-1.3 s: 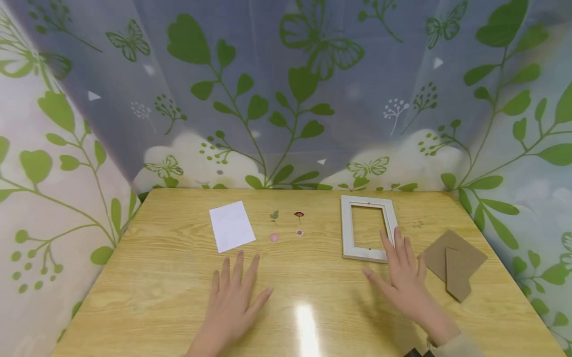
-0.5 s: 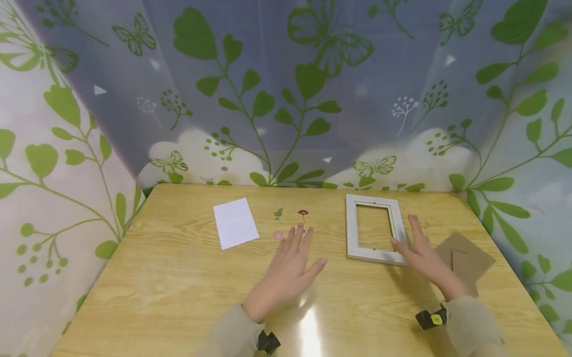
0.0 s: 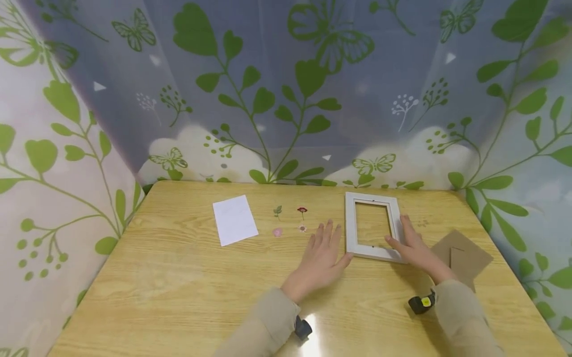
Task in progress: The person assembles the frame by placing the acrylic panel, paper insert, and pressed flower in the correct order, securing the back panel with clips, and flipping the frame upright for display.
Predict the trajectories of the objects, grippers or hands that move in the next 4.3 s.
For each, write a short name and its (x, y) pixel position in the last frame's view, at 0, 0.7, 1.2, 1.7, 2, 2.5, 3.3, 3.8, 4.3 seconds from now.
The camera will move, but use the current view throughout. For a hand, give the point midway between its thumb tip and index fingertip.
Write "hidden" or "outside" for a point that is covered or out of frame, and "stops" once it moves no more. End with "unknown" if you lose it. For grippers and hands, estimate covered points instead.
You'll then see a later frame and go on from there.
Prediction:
white picture frame: (373, 226) (373, 225) (370, 231) (364, 245) (358, 254) (348, 267) (325, 285) (313, 293) (311, 297)
left hand: (342, 235) (351, 234) (347, 241) (340, 255) (334, 267) (326, 283) (305, 303) (290, 319) (286, 321)
right hand: (388, 223) (385, 225) (382, 234) (377, 245) (372, 255) (363, 268) (345, 284) (332, 294) (328, 298)

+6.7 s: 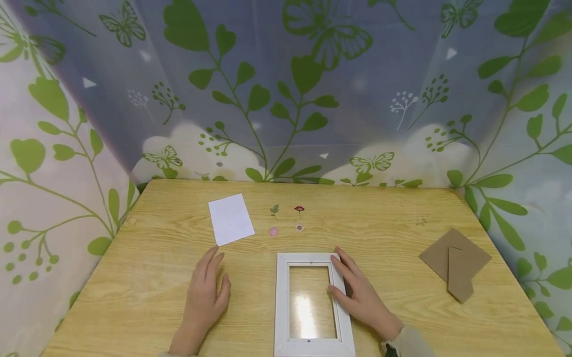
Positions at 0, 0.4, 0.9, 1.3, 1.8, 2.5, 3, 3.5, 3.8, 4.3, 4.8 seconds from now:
clear acrylic panel: (164, 272) (164, 272) (164, 272) (164, 272) (164, 272) (155, 276) (154, 275) (150, 270) (148, 267) (168, 258) (233, 276)
left hand: (228, 260) (192, 257) (186, 260) (178, 266) (162, 260) (163, 273) (159, 274) unknown

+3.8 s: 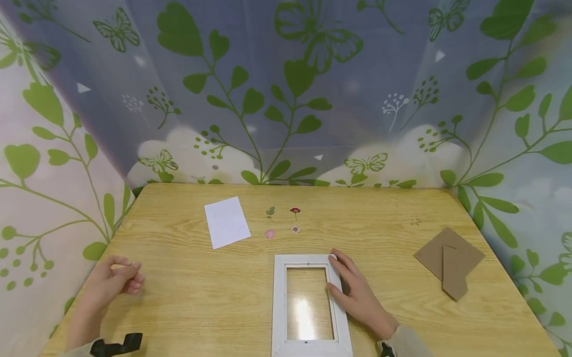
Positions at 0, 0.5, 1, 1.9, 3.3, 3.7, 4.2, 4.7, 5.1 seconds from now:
clear acrylic panel: (143, 270) (163, 260) (226, 276) (300, 300) (307, 301) stops
left hand: (146, 260) (165, 241) (231, 255) (291, 281) (297, 275) (296, 278) (310, 304) stops

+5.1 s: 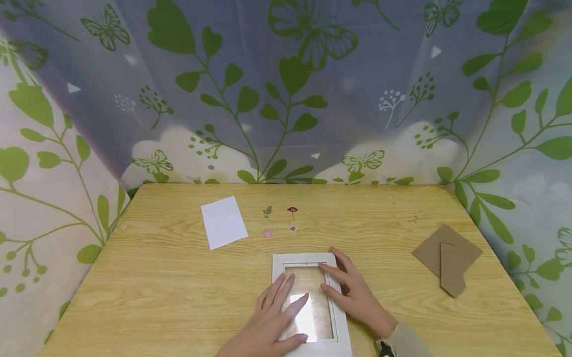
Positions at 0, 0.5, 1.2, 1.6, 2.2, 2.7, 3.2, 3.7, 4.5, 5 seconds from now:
left hand: (307, 308) (307, 305) (288, 282) (272, 242) (271, 228) (271, 231) (270, 229) (268, 229) (273, 229) (274, 231)

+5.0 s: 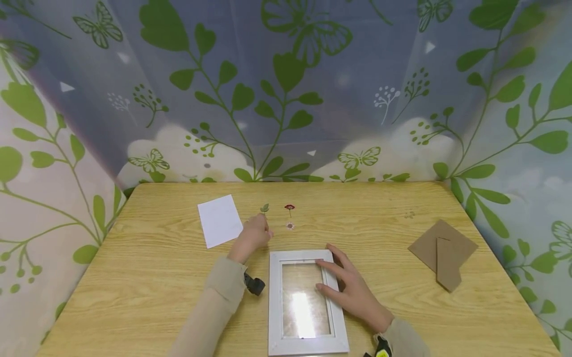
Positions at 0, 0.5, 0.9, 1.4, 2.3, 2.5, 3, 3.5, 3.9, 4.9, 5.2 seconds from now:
pink pressed flower: hidden (266, 228) hidden hidden (295, 282) stops
left hand: (271, 229) (271, 227) (286, 246) (298, 281) (295, 265) (290, 250) (269, 217) (262, 216) (265, 213) (259, 214) (259, 216)

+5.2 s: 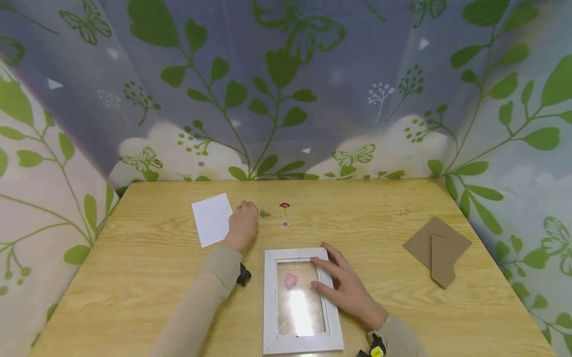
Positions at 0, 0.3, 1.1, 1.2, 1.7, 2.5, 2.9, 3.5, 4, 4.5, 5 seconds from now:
green pressed leaf sprig: (265, 214) (265, 213) (264, 213) (267, 211) (282, 224) (304, 300) (305, 293) (312, 281) (312, 281) (310, 282) (308, 279)
left hand: (254, 215) (254, 213) (256, 212) (257, 212) (267, 228) (289, 285) (291, 292) (301, 294) (303, 288) (302, 297) (308, 299)

